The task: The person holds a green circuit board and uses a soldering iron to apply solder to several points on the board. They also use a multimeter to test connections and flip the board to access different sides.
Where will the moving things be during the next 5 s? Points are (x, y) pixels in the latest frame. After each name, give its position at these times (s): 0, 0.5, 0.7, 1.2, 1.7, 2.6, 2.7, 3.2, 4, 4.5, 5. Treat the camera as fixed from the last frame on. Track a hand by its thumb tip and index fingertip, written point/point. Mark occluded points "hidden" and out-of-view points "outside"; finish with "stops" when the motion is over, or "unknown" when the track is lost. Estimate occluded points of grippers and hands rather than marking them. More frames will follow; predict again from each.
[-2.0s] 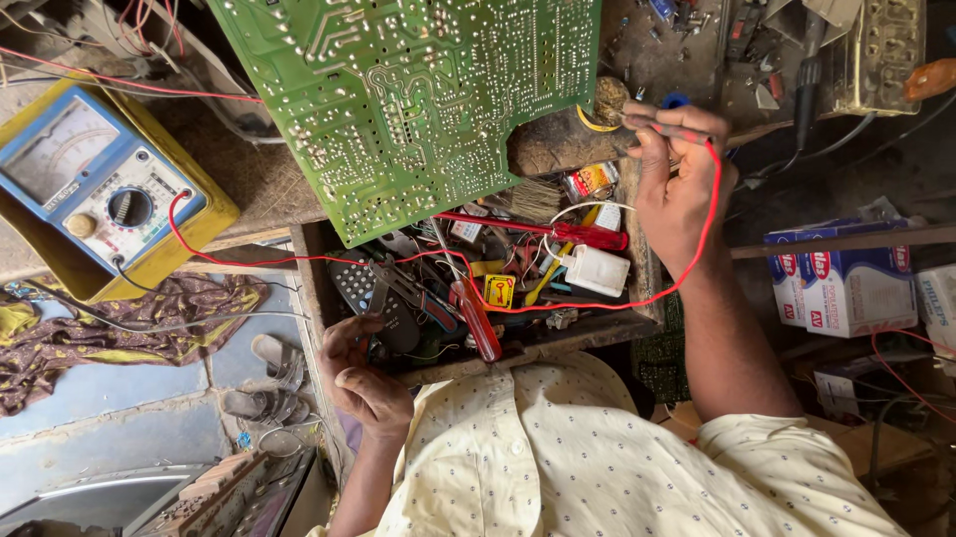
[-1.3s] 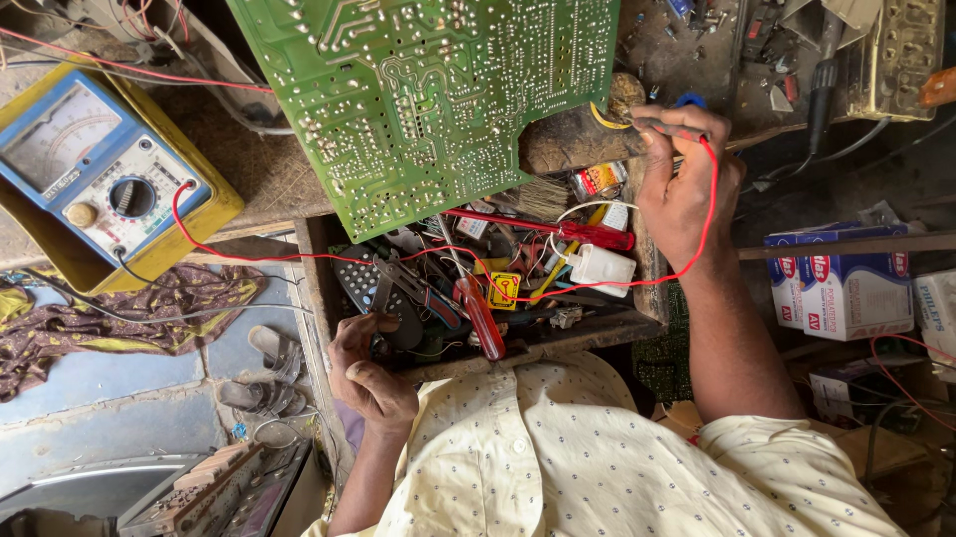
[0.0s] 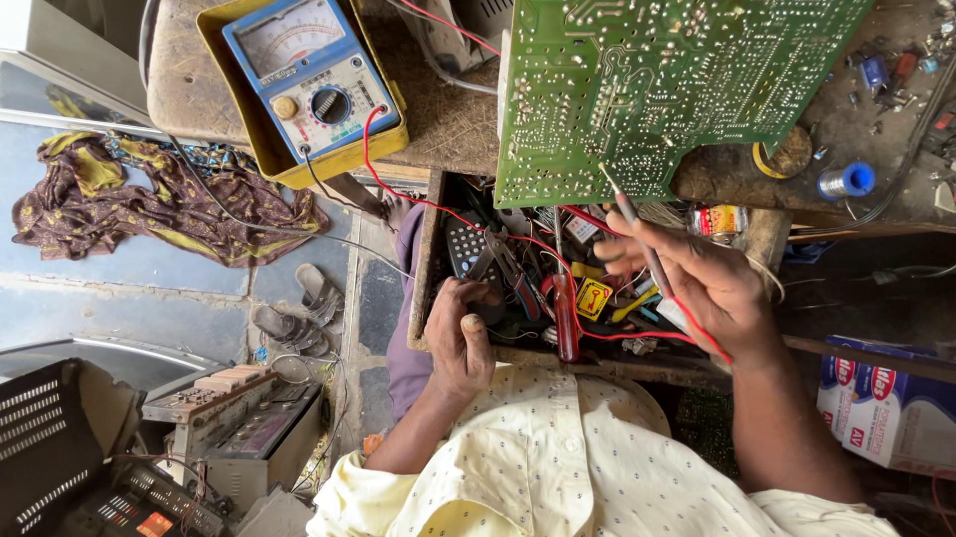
red multimeter test probe: (645, 246) (660, 218) (635, 208) (629, 187) (625, 185) (623, 180) (624, 178) (619, 182) (628, 181) (640, 178) (624, 177)
left hand: (474, 313)/(482, 287) (481, 308)/(485, 291) (481, 307)/(485, 290) (479, 296)/(481, 282) (483, 291)/(485, 279) (487, 284)/(487, 274) (488, 284)/(488, 274) (490, 282)/(488, 272) (491, 281)/(488, 271) stops
right hand: (660, 264)/(642, 232) (656, 224)/(671, 204) (639, 214)/(647, 192) (634, 191)/(637, 167) (630, 190)/(636, 168) (617, 192)/(628, 176) (617, 189)/(628, 174) (610, 192)/(616, 182) (632, 182)/(640, 160) (638, 185)/(652, 165) (622, 184)/(630, 172)

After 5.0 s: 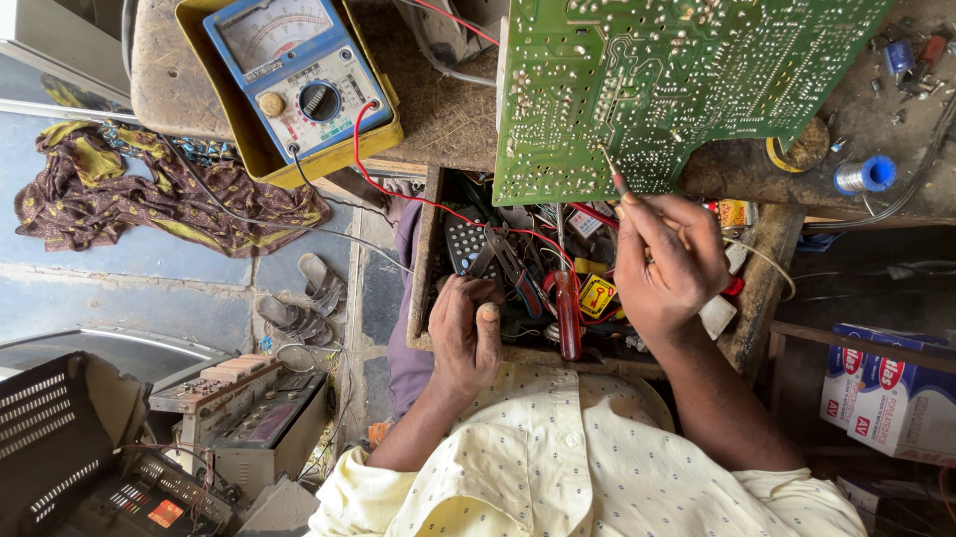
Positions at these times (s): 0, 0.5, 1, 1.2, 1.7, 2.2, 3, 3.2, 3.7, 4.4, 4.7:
red multimeter test probe: (626, 192) (624, 194) (643, 185) (635, 186) (647, 215) (783, 151) stops
soldering iron with black handle: hidden hidden hidden hidden hidden outside outside outside (696, 245) (652, 219) (643, 225)
left hand: (494, 299)/(490, 288) (492, 293)/(490, 283) (494, 295)/(490, 285) (494, 294)/(491, 284) (491, 305)/(493, 295) (482, 340)/(483, 318) (512, 316)/(496, 301) (510, 302)/(490, 281) (468, 206)/(458, 180) (456, 189)/(446, 170) (455, 191)/(447, 173)
right hand: (623, 204)/(631, 194) (624, 203)/(632, 191) (650, 189)/(654, 167) (644, 193)/(648, 172) (678, 226)/(688, 209) (911, 219)/(954, 199) unknown

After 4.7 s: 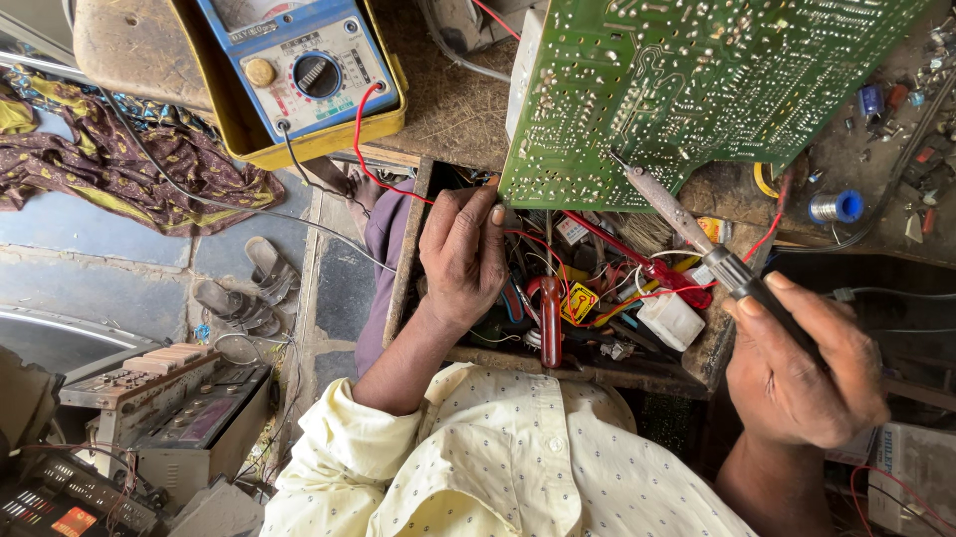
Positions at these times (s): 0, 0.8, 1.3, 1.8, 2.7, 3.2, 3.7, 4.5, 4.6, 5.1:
soldering iron with black handle: (723, 264) (726, 260) (738, 253) (752, 261) (721, 266) stops
right hand: (724, 300)/(750, 298) (734, 292)/(771, 284) (764, 272)/(785, 264) (774, 283)/(795, 276) (719, 297)/(749, 301) (713, 295)/(741, 301) (713, 294)/(741, 300) (714, 294)/(743, 297) (713, 294)/(742, 298) (721, 306)/(747, 299)

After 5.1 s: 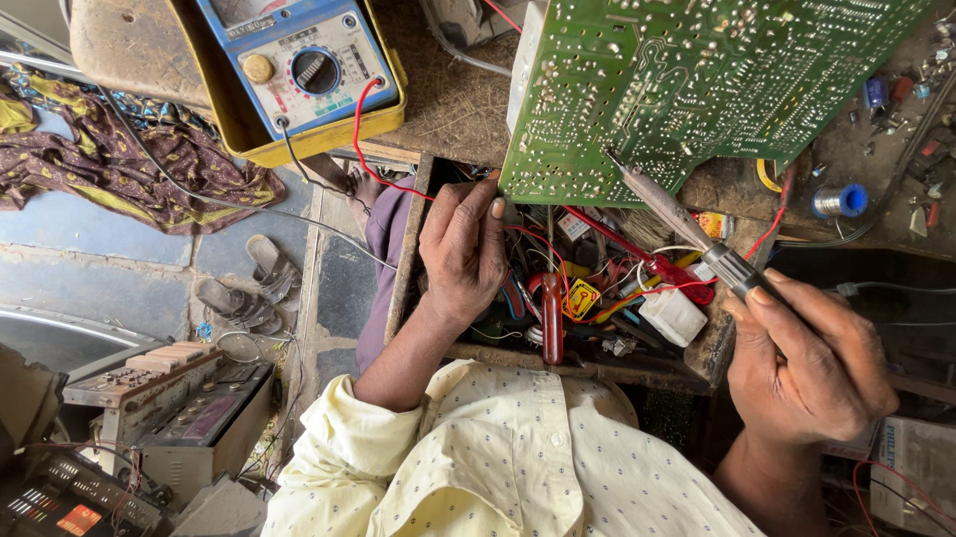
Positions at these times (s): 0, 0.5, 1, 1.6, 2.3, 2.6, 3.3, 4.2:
soldering iron with black handle: (724, 261) (723, 258) (733, 263) (734, 239) (713, 236) (713, 236) (734, 258) (922, 289)
left hand: (499, 197)/(497, 174) (497, 196)/(496, 176) (497, 204)/(496, 187) (496, 203)/(495, 185) (494, 199)/(493, 181) (496, 198)/(497, 181) (498, 202)/(500, 185) (496, 245)/(497, 228)
right hand: (729, 299)/(755, 292) (731, 294)/(763, 282) (750, 294)/(781, 282) (763, 258)/(768, 241) (749, 247)/(741, 231) (755, 244)/(739, 244) (771, 265)/(760, 267) (934, 339)/outside

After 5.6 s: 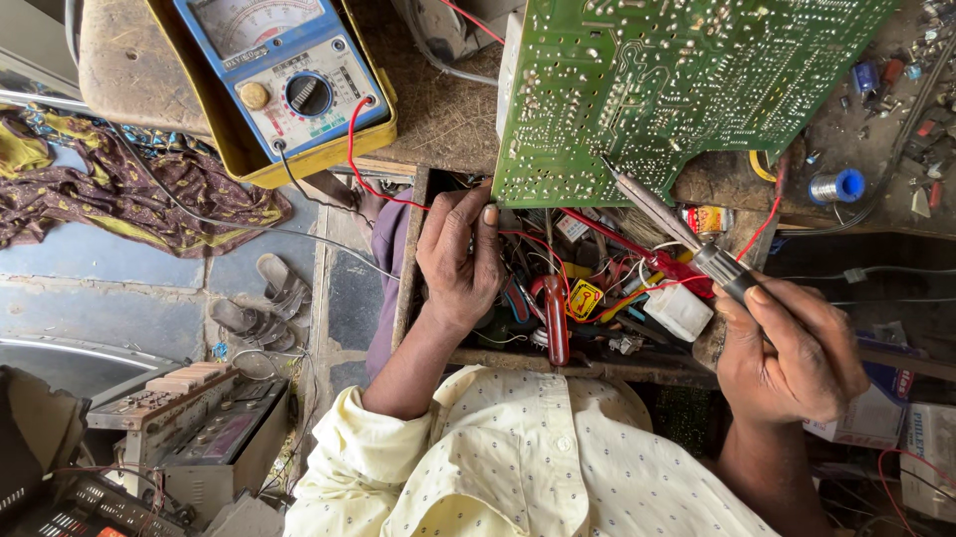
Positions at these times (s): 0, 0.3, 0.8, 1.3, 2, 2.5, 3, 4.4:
soldering iron with black handle: (715, 263) (712, 262) (704, 269) (716, 267) (709, 270) (695, 275) (693, 282) (701, 276)
right hand: (716, 292)/(757, 290) (715, 291)/(750, 288) (707, 297)/(735, 298) (725, 298)/(761, 290) (713, 297)/(751, 295) (697, 303)/(730, 299) (695, 304)/(711, 311) (712, 315)/(742, 306)

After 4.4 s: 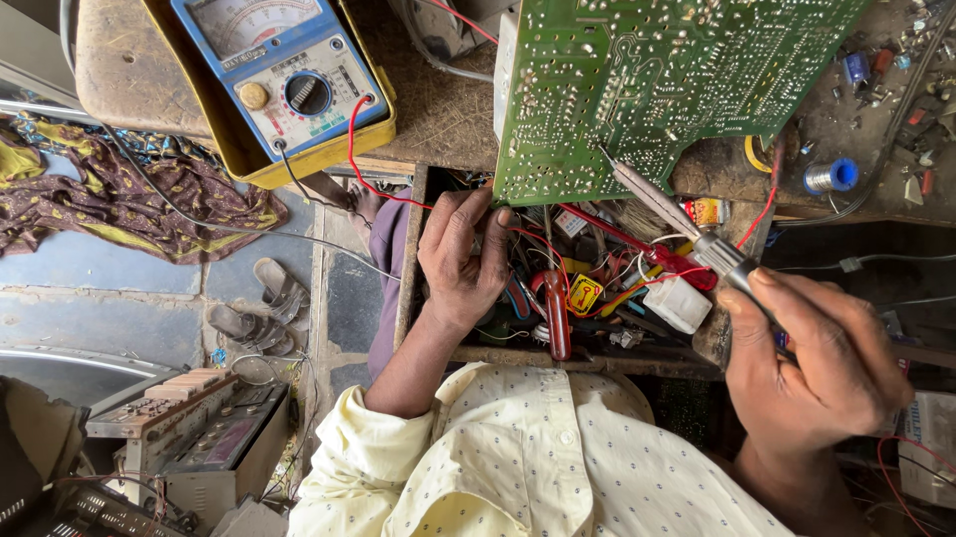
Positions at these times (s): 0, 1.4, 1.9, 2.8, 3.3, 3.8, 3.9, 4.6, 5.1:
soldering iron with black handle: (719, 254) (746, 220) (727, 215) (750, 238) outside outside outside outside outside
left hand: (506, 208)/(494, 189) (513, 205)/(503, 184) (514, 199)/(503, 178) (516, 196)/(505, 176) (504, 231)/(490, 213) (517, 255)/(509, 234) (524, 253)/(516, 232) (510, 241)/(499, 220) (506, 241)/(498, 219)
right hand: (730, 292)/(761, 281) (778, 240)/(787, 227) (763, 228)/(759, 217) (789, 249)/(773, 243) outside outside outside (825, 199)/(834, 185) (849, 175)/(841, 160)

